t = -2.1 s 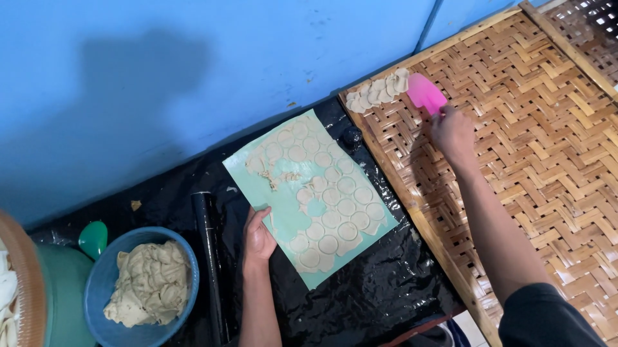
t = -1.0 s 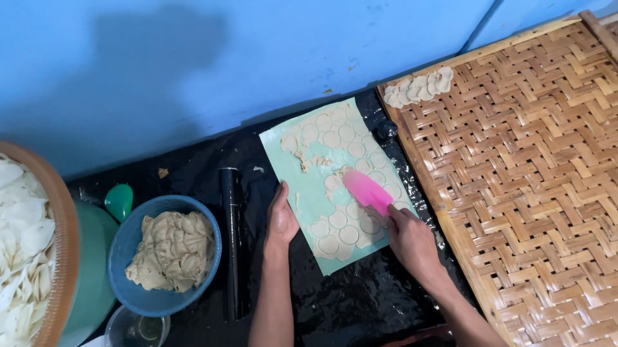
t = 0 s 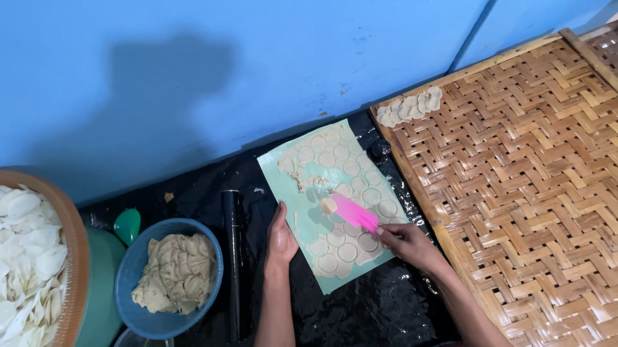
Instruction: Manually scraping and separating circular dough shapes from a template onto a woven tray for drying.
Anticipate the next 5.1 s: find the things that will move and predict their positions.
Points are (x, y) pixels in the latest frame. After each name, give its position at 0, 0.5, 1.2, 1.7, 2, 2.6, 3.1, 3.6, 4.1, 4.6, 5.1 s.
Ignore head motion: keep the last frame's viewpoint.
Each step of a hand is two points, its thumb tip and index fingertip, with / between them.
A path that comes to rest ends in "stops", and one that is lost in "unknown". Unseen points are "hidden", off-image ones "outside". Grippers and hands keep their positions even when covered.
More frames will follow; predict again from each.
green plastic template sheet: (334, 202) (336, 203) (337, 203) (335, 207) (328, 207) (347, 189) (351, 192) stops
pink spatula: (355, 214) (396, 172) (470, 103) (481, 95) (467, 117) (416, 189) (391, 201) (371, 205) (380, 210) (396, 207) (387, 202)
round dough piece: (329, 205) (372, 157) (450, 86) (446, 92) stops
left hand: (281, 203)/(293, 193) (281, 204)/(293, 192) (286, 203)/(295, 192) (284, 208)/(292, 196) (276, 209)/(285, 197) (296, 181)/(309, 173) stops
right hand: (378, 232)/(373, 240) (412, 199)/(411, 193) (474, 123)/(478, 120) (479, 120)/(494, 108) (482, 142)/(483, 133) (435, 219)/(438, 207) (406, 232)/(409, 220) (388, 234)/(390, 222) (399, 245)/(398, 231) (407, 239)/(410, 228) (401, 232)/(397, 225)

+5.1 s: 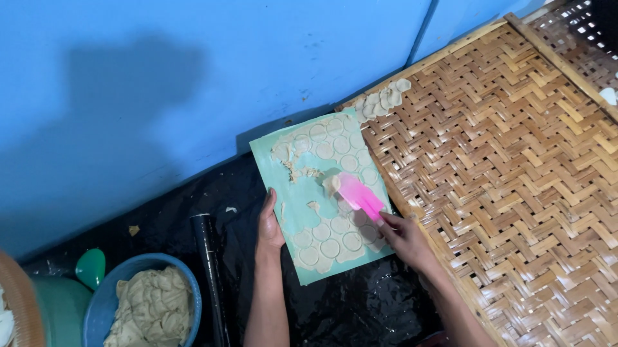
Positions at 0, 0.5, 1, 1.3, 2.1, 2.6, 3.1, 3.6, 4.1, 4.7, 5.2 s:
pink spatula: (361, 197) (369, 170) (329, 193) (330, 195) (385, 158) (426, 101) (432, 98) (340, 197) (386, 198) (381, 195) (393, 166)
round dough piece: (335, 183) (346, 154) (301, 183) (303, 183) (364, 143) (406, 85) (403, 91) stops
round dough piece: hidden hidden hidden hidden hidden hidden hidden (353, 182) (353, 182) (353, 182) (371, 149)
left hand: (271, 191)/(284, 179) (272, 188)/(284, 177) (298, 202)/(288, 179) (299, 202)/(289, 180) (299, 205)/(294, 184) (296, 202)/(293, 184) (297, 204)/(293, 185) (287, 198)/(290, 186) (270, 189)/(284, 180) stops
right hand: (378, 224)/(374, 218) (389, 198)/(384, 192) (345, 217)/(344, 210) (345, 217)/(342, 214) (398, 186)/(402, 179) (435, 122)/(438, 120) (428, 123)/(447, 109) (359, 224)/(360, 210) (401, 227)/(405, 217) (399, 222)/(399, 211) (408, 199)/(402, 198)

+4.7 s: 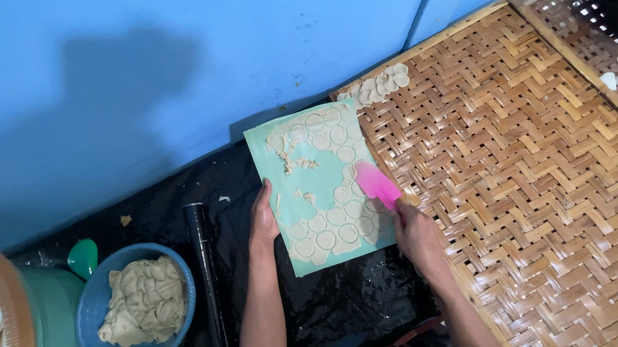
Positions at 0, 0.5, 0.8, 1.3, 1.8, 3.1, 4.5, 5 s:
pink spatula: (380, 186) (391, 157) (431, 107) (429, 75) (438, 70) (372, 165) (432, 108) (429, 87)
round dough piece: (351, 173) (370, 139) (410, 89) (408, 61) stops
round dough piece: (346, 154) (346, 154) (346, 154) (346, 154) (346, 154) (344, 154) (413, 90) (408, 72)
right hand: (397, 213)/(397, 202) (406, 190)/(401, 189) (438, 134)/(439, 131) (435, 94)/(440, 93) (429, 89)/(451, 77) (388, 188)/(388, 183) (439, 139)/(438, 134) (435, 107)/(435, 106)

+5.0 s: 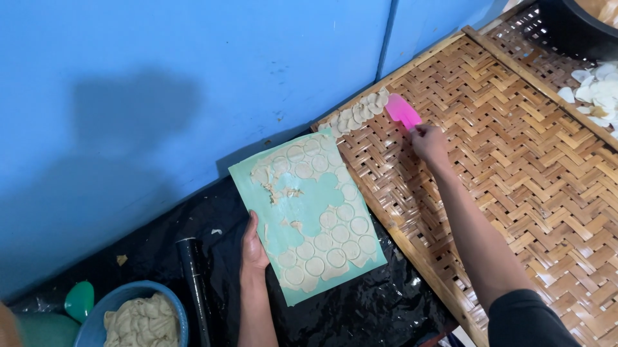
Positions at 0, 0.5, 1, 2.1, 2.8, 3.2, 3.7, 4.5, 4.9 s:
pink spatula: (405, 113) (411, 109) (360, 210) (353, 223) (350, 216) (406, 135) (407, 100) (360, 193) (368, 214)
round dough piece: (328, 220) (328, 220) (328, 220) (328, 220) (321, 207) (388, 120) (389, 87) (384, 90) (384, 90)
right hand: (412, 130)/(413, 129) (423, 133)/(426, 122) (381, 235)/(383, 224) (375, 246)/(375, 235) (372, 240)/(370, 232) (415, 163)/(415, 157) (414, 116)/(417, 115) (380, 215)/(382, 205) (385, 238)/(388, 227)

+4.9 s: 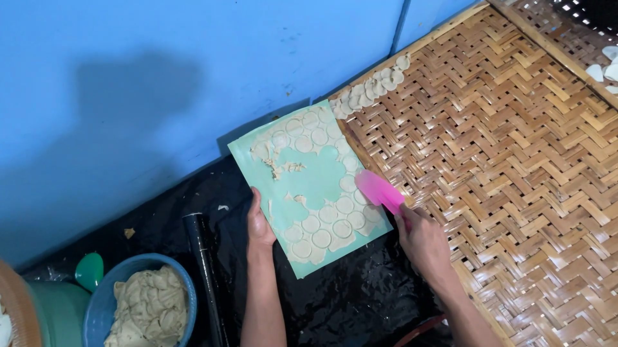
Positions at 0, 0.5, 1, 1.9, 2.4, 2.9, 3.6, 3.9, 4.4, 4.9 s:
green plastic template sheet: (311, 187) (310, 187) (309, 187) (313, 189) (312, 189) (306, 183) (287, 188) stops
pink spatula: (381, 193) (378, 194) (375, 185) (428, 86) (437, 84) (387, 180) (377, 200) (375, 200) (369, 199) (366, 198)
round dough piece: (349, 183) (349, 183) (348, 173) (408, 71) stops
round dough piece: hidden hidden hidden (363, 193) (363, 193) (363, 193) (363, 193) (363, 193) (338, 192) (337, 187)
left hand: (253, 188)/(272, 177) (253, 189)/(271, 178) (253, 187)/(272, 177) (257, 187)/(275, 177) (255, 188)/(275, 178) (251, 190)/(270, 177) (232, 195)/(243, 183) stops
right hand: (398, 217)/(401, 207) (397, 216)/(399, 209) (396, 213)/(395, 203) (435, 106)/(439, 105) (445, 107)/(452, 99) (407, 203)/(408, 194) (396, 224)/(399, 213) (392, 224)/(395, 216) (386, 221)/(389, 215) (388, 223)/(388, 213)

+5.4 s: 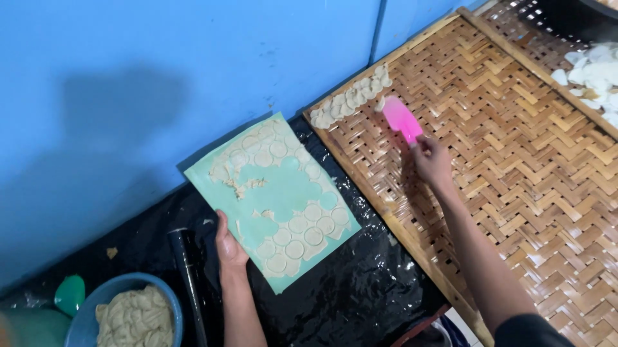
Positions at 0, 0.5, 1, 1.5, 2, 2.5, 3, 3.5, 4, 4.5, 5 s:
pink spatula: (403, 120) (405, 81) (411, 79) (355, 210) (366, 209) (362, 209) (360, 202) (406, 120) (405, 89) (401, 93) (337, 217)
round dough piece: (381, 105) (385, 67) stops
round dough piece: (340, 216) (340, 216) (340, 216) (340, 216) (340, 216) (331, 207) (332, 194) (385, 105) (386, 78) (380, 80) (371, 83)
right hand: (414, 145)/(415, 141) (413, 99)/(416, 98) (415, 101)/(424, 96) (379, 231)/(380, 221) (385, 230)/(387, 219) (382, 229)/(384, 222) (384, 228)/(381, 219) (418, 148)/(419, 142) (411, 109)/(415, 107) (413, 118)/(416, 112) (359, 239)/(360, 228)

